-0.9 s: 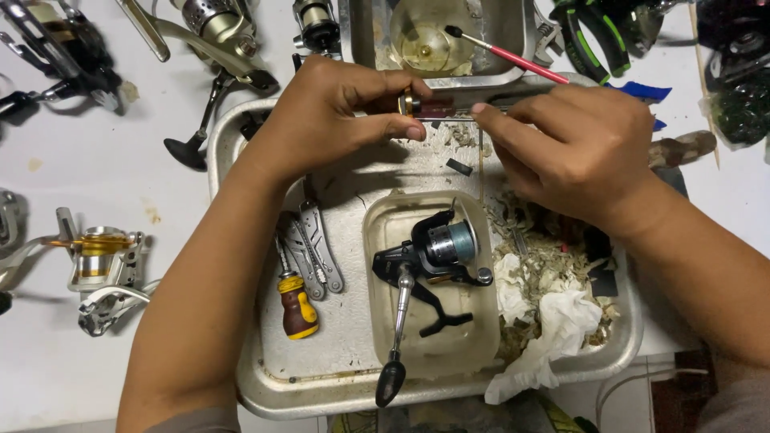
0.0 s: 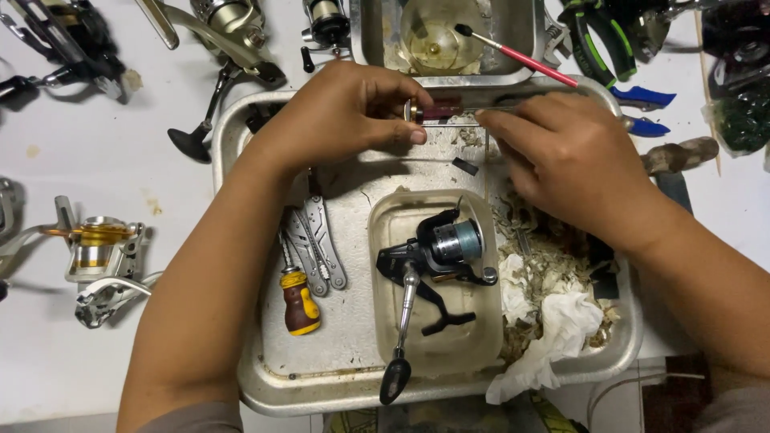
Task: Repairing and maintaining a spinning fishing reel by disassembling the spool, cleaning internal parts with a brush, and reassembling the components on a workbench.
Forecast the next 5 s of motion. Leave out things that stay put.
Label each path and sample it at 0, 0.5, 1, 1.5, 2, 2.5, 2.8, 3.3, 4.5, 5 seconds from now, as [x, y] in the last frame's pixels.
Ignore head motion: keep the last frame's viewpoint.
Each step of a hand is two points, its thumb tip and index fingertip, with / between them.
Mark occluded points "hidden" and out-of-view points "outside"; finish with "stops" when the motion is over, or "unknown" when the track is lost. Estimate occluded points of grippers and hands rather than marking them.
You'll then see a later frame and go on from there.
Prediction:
thin screwdriver with clear handle: [472, 126] [473, 135] [478, 132] [477, 133] [471, 137] [465, 135] [461, 135] stops
round drag knob cap with brass center: [410, 111] [414, 113] [411, 115] [407, 117] [407, 122] [406, 123] [405, 122] [405, 123] [391, 135] [389, 134]
left hand: [424, 141]/[431, 113] [426, 145]/[436, 103] [426, 141]/[432, 115] [423, 149]/[427, 117] [422, 152]/[426, 123] [416, 154]/[423, 122] [413, 153]/[422, 118] [411, 153]/[421, 119] [395, 162]/[410, 138] [397, 159]/[413, 139]
right hand: [510, 134]/[482, 115] [505, 147]/[481, 135] [501, 137]/[493, 129] [494, 140]/[485, 126] [487, 140]/[483, 132] [478, 140]/[473, 128] [476, 139]/[474, 128] [469, 136]/[476, 130] [467, 141]/[474, 134] [466, 137]/[472, 136]

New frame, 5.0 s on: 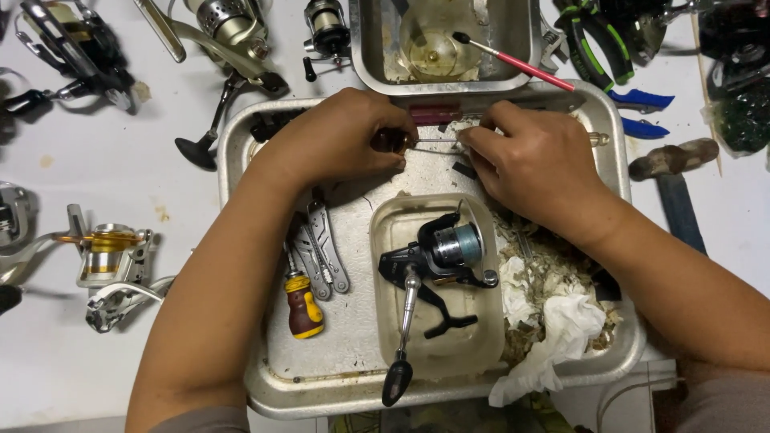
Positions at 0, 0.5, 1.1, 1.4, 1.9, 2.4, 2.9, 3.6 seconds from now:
thin screwdriver with clear handle: [455, 141] [457, 141] [500, 154] [498, 163] hidden hidden hidden hidden
round drag knob cap with brass center: [390, 140] [388, 141] [405, 120] [413, 126] [418, 125] [420, 124] [423, 117] [436, 109]
black round drag knob base: hidden hidden hidden [420, 127] [425, 126] [428, 123] [449, 96] [480, 94]
left hand: [397, 164]/[414, 144] [397, 166]/[409, 144] [411, 150]/[425, 113] [419, 154]/[434, 111] [420, 156]/[426, 105] [422, 155]/[428, 107] [422, 152]/[425, 94] [426, 147]/[427, 84]
right hand: [465, 141]/[471, 140] [464, 141]/[475, 141] [502, 169]/[496, 155] [505, 169]/[498, 152] [432, 134]/[432, 121] [435, 131]/[433, 119] [464, 104]/[455, 91] [496, 102]/[474, 92]

